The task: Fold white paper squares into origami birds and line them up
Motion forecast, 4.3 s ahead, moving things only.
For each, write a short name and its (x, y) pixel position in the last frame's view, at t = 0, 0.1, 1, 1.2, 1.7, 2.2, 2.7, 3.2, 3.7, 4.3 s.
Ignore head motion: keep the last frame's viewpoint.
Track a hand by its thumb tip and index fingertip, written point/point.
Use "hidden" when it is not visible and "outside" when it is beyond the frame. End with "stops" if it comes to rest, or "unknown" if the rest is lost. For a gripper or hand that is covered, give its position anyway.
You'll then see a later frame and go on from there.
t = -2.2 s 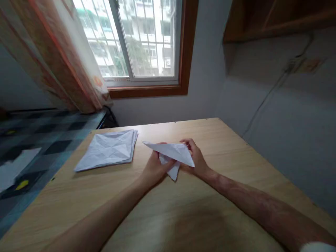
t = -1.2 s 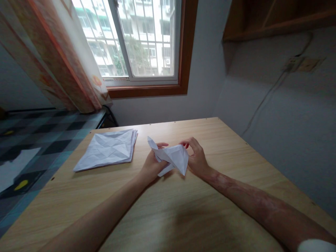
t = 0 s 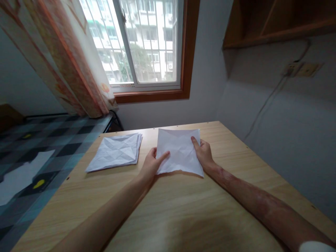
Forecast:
white creased paper square: (179, 152) (181, 153) (98, 158) (99, 159) (104, 156) (110, 151) stops
left hand: (170, 152)/(165, 150) (173, 158)/(169, 156) (95, 162)/(87, 177) (98, 158)/(91, 163) (122, 153)/(120, 145) (124, 150)/(121, 142) (123, 150)/(117, 142) (148, 161)/(145, 144) (169, 182)/(169, 159) unknown
right hand: (192, 137)/(190, 145) (192, 136)/(193, 146) (139, 130)/(139, 135) (135, 131)/(136, 137) (123, 154)/(122, 144) (126, 151)/(132, 140) (145, 148)/(149, 138) (186, 161)/(183, 146) (188, 170)/(186, 154) (186, 169)/(184, 152)

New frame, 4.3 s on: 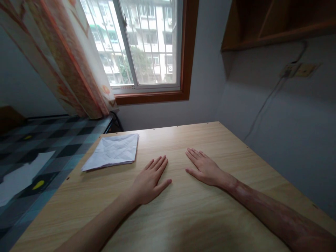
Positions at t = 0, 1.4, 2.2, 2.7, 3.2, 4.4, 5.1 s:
white creased paper square: (113, 151) (117, 148) (124, 141) (175, 161) (175, 158) (170, 160) (171, 160)
right hand: (187, 169)/(184, 152) (189, 166)/(186, 153) (189, 167)/(186, 152) (193, 169)/(181, 161) (191, 160)/(186, 163) (183, 170)/(179, 156) (186, 155)/(184, 156)

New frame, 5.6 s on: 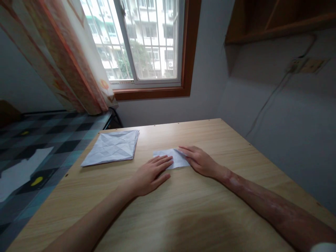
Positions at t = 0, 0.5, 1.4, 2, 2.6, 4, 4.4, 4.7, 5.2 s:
left hand: (169, 176)/(175, 163) (168, 179)/(175, 164) (165, 170)/(167, 167) (159, 162)/(159, 164) (161, 163)/(166, 158) (163, 167)/(166, 155) (163, 166)/(168, 154) (167, 162)/(167, 158) (164, 149)/(167, 148)
right hand: (186, 159)/(177, 152) (177, 178)/(172, 153) (178, 163)/(176, 162) (176, 163)/(174, 154) (179, 151)/(180, 152) (169, 179)/(166, 153) (183, 186)/(175, 160) (181, 176)/(174, 160) (173, 152)/(175, 144)

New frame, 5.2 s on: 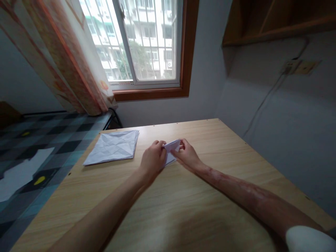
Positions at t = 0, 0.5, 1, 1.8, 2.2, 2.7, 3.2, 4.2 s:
white creased paper square: (170, 153) (167, 159) (167, 158) (169, 161) (170, 163) (166, 161) stops
left hand: (163, 149)/(167, 147) (156, 159)/(166, 154) (161, 158)/(162, 158) (162, 160)/(164, 162) (163, 162)/(168, 163) (161, 158)/(165, 157) (161, 159)/(165, 157) (160, 159)/(162, 153)
right hand: (172, 151)/(174, 143) (177, 157)/(169, 156) (175, 160)/(174, 159) (175, 158)/(177, 157) (176, 157)/(179, 157) (174, 162)/(166, 157) (166, 170)/(163, 150) (172, 168)/(168, 151)

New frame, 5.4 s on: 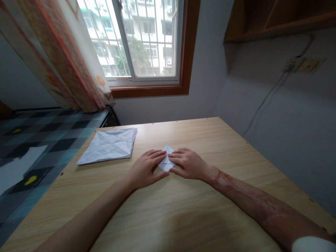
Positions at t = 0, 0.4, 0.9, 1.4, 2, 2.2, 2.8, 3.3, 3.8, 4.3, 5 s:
left hand: (167, 174)/(170, 157) (167, 168)/(165, 168) (163, 162)/(163, 162) (165, 165)/(170, 165) (163, 164)/(166, 162) (166, 166)/(166, 162) (165, 167)/(163, 166) (161, 164)/(167, 160) (161, 165)/(167, 160) (162, 165)/(168, 160) (163, 164)/(168, 163)
right hand: (170, 171)/(167, 163) (171, 167)/(173, 169) (173, 162)/(175, 162) (173, 161)/(173, 162) (174, 165)/(170, 163) (175, 165)/(170, 158) (174, 163)/(169, 157) (176, 158)/(174, 152) (176, 158)/(174, 151) (176, 157)/(175, 152) (178, 153)/(178, 155)

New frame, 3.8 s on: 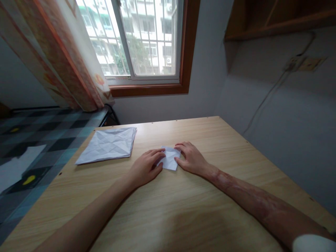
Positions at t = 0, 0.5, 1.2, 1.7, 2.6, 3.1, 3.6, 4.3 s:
left hand: (161, 164)/(166, 159) (161, 164)/(167, 159) (162, 164)/(168, 162) (173, 175)/(168, 163) (169, 170)/(164, 167) (166, 163)/(168, 166) (165, 161)/(162, 162) (163, 156)/(159, 160)
right hand: (176, 158)/(174, 151) (176, 156)/(174, 151) (177, 152)/(178, 155) (177, 153)/(179, 157) (177, 155)/(177, 152) (178, 150)/(177, 149) (178, 157)/(175, 148) (175, 164)/(171, 160)

